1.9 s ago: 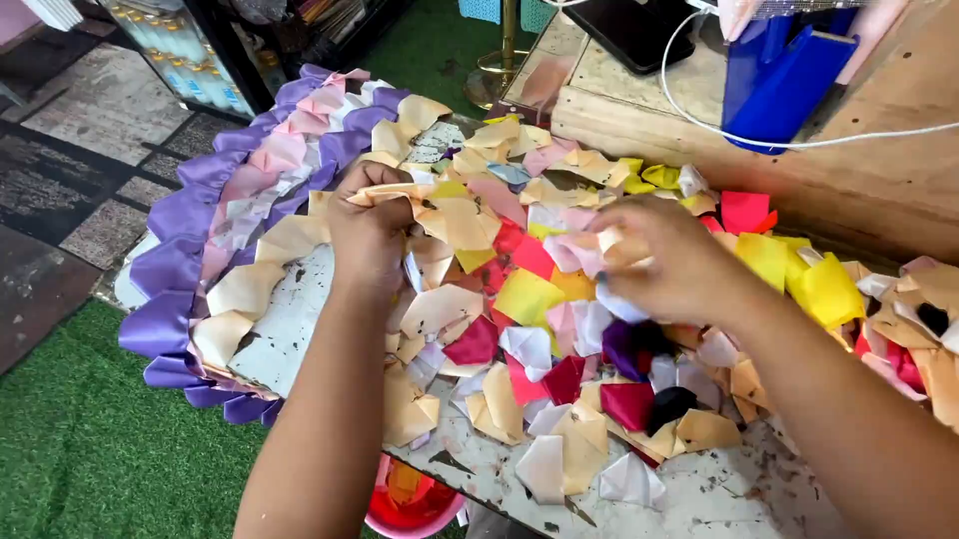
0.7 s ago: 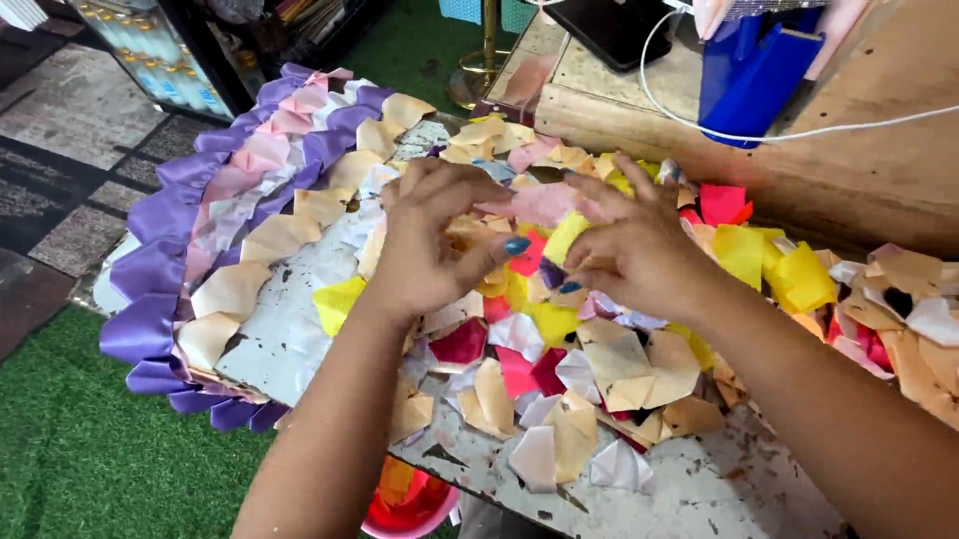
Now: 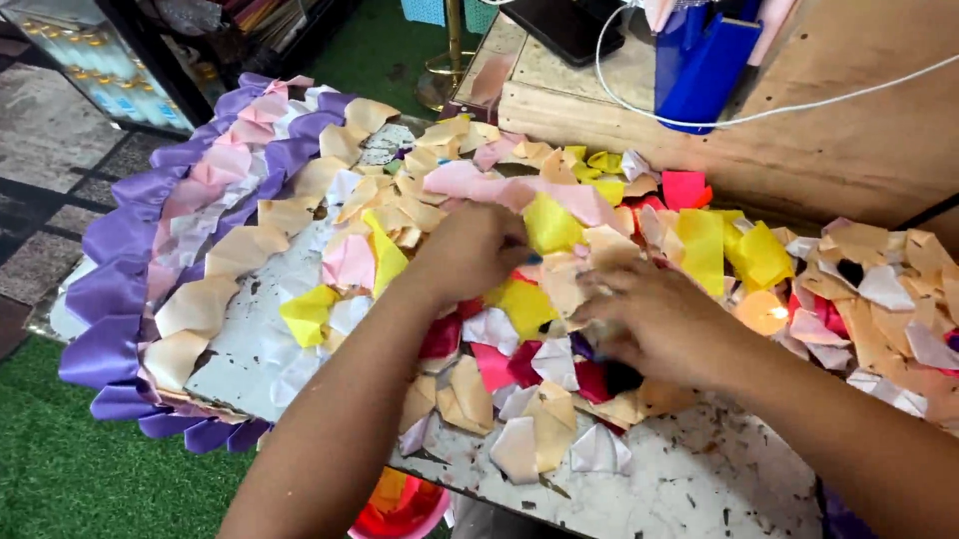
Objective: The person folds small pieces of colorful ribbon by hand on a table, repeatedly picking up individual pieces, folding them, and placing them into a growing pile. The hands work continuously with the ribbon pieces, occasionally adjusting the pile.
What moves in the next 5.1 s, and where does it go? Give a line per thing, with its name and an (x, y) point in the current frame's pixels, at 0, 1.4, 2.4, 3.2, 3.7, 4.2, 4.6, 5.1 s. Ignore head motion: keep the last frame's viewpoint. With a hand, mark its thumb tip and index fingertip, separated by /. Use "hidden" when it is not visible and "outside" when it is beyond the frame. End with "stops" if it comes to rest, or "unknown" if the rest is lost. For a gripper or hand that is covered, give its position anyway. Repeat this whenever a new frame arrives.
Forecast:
folded purple satin ribbon: hidden hidden hidden (596, 300) (584, 288) (631, 236) (618, 241) (451, 185)
heap of multicolored ribbon pieces: (532, 269) (563, 267) (512, 259) (533, 260) (514, 243) (501, 226) (515, 253) (516, 282)
left hand: (522, 258)/(523, 253) (499, 272)/(491, 265) (470, 239)/(448, 179) (504, 269)/(498, 256) (458, 236)/(464, 212) (449, 226)/(455, 198) (497, 235)/(476, 186) (446, 196)/(423, 190)
right hand: (607, 354)/(586, 324) (641, 221)/(611, 203) (500, 243)/(492, 157) (617, 319)/(601, 285) (605, 313)/(600, 304) (650, 266)/(658, 244) (628, 268)/(651, 247) (469, 297)/(508, 179)

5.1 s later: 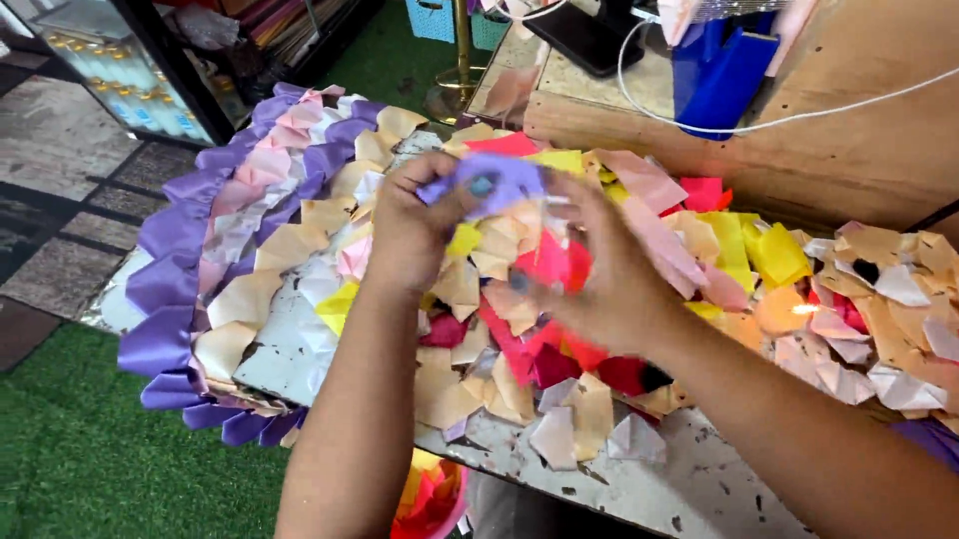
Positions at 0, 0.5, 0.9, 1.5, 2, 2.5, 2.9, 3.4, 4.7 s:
pale pink ribbon strip: hidden hidden hidden hidden hidden (456, 229) (459, 255) (470, 244) (467, 256)
folded purple satin ribbon: (491, 180) (420, 143) (396, 139) hidden hidden (464, 190) (461, 194) (476, 190) (354, 188)
folded purple satin ribbon: hidden (516, 367) (516, 367) (516, 367) (513, 375) (507, 334) (507, 334) (507, 334) (538, 260)
heap of multicolored ribbon pieces: (554, 269) (552, 264) (562, 268) (585, 265) (599, 253) stops
left hand: (486, 190)/(465, 185) (397, 150)/(390, 150) (374, 145)/(365, 149) (439, 221)/(454, 184) (477, 262)/(469, 241) (440, 223)/(451, 207) (435, 225)/(445, 197) (463, 228)/(458, 199) (361, 176)/(350, 166)
right hand: (512, 283)/(546, 175) (456, 297)/(436, 268) (549, 202)/(511, 192) (596, 252)/(565, 217) (530, 387)/(525, 363) (545, 321)/(531, 314) (497, 263)/(501, 234) (503, 197)/(488, 177) (538, 277)/(535, 216)

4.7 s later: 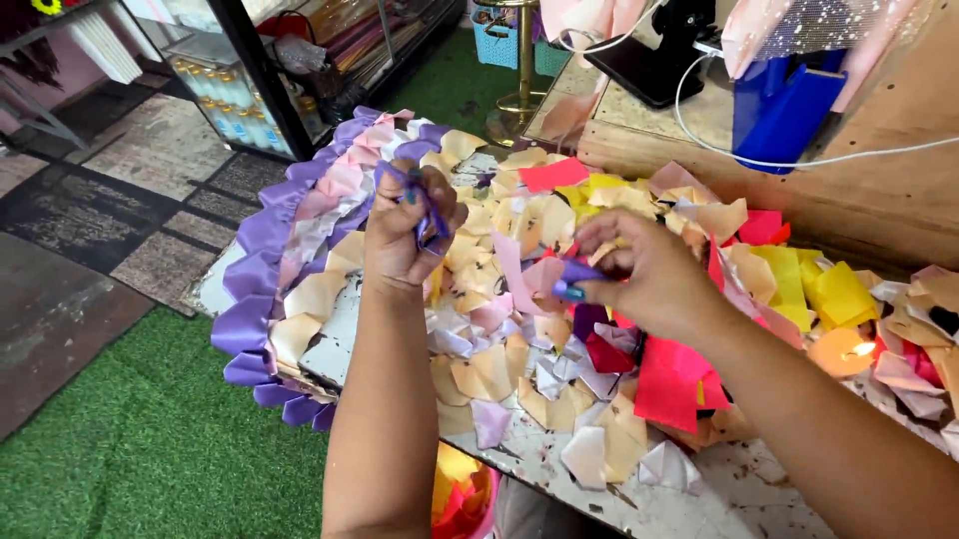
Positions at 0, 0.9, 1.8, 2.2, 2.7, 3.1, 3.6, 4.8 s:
pale pink ribbon strip: (512, 269) (394, 226) (436, 224) (425, 233) (397, 233) (388, 226) (392, 228) hidden
folded purple satin ribbon: (417, 202) (329, 185) (360, 194) (326, 196) (324, 185) (319, 187) (324, 187) (936, 420)
folded purple satin ribbon: hidden hidden hidden hidden (583, 250) (583, 250) (571, 249) outside
heap of multicolored ribbon pieces: (652, 284) (652, 284) (623, 279) (612, 264) (625, 273) (625, 274) (636, 295) (636, 295)
left hand: (423, 192)/(415, 183) (325, 192)/(339, 173) (367, 195)/(375, 193) (337, 194)/(346, 185) (333, 190)/(332, 183) (323, 193)/(320, 184) (327, 191)/(327, 182) (942, 400)/outside
right hand: (579, 294)/(580, 237) (462, 386)/(429, 288) (501, 306)/(466, 305) (594, 210)/(564, 181) (623, 237)/(607, 186) (609, 215)/(597, 151) (584, 245)/(582, 238) outside

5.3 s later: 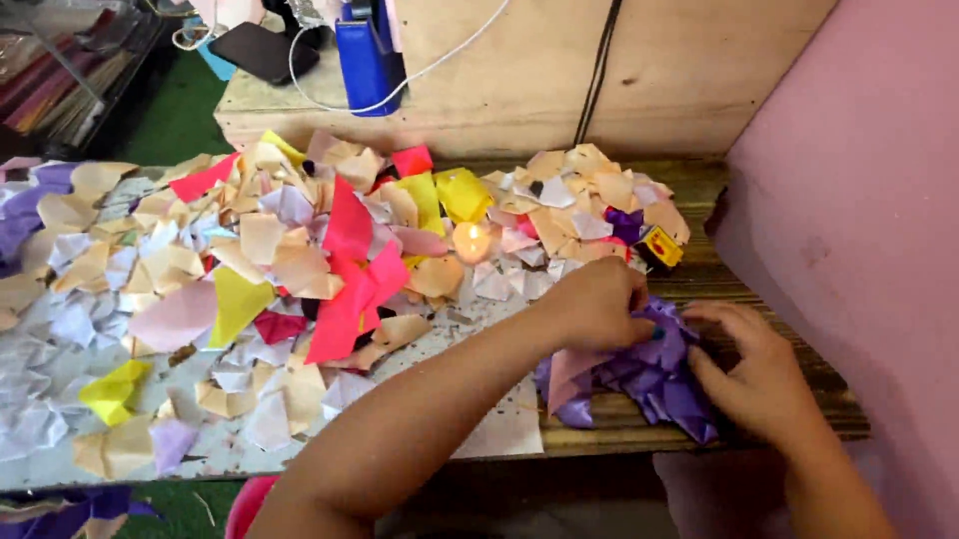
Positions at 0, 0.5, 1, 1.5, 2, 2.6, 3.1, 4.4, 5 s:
pale pink ribbon strip: (569, 374) (591, 352) (560, 352) (147, 218) (110, 298) stops
left hand: (656, 333)/(633, 317) (617, 370)/(599, 338) (520, 409)/(542, 390) (152, 300)/(159, 282) (127, 456)/outside (194, 375)/(100, 312) (179, 376)/(101, 312) (176, 368)/(100, 311) (172, 370)/(110, 315)
right hand: (698, 352)/(684, 316) (668, 397)/(661, 310) (603, 417)/(601, 338) unknown

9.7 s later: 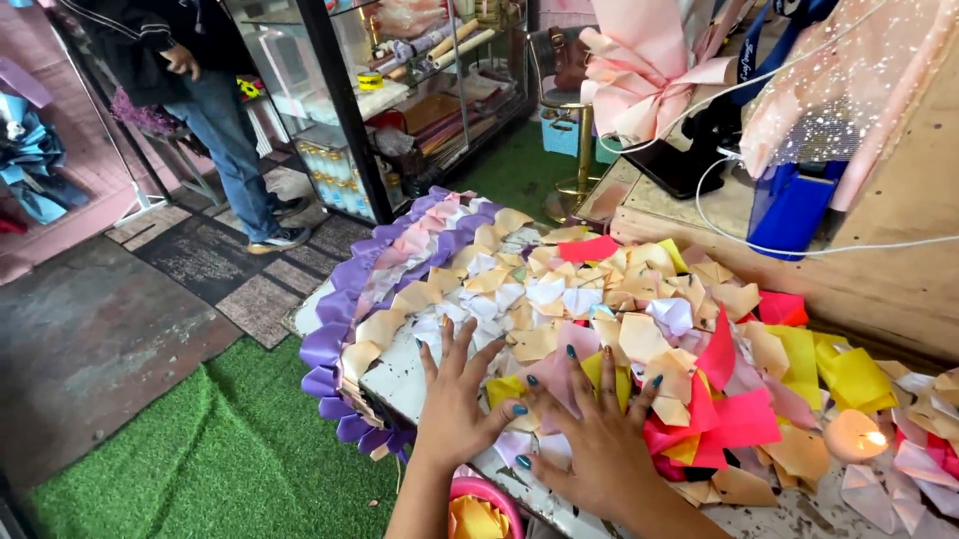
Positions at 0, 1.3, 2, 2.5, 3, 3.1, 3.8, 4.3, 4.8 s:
left hand: (522, 402)/(505, 343) (505, 420)/(467, 327) (490, 409)/(469, 330) (510, 404)/(505, 366) stops

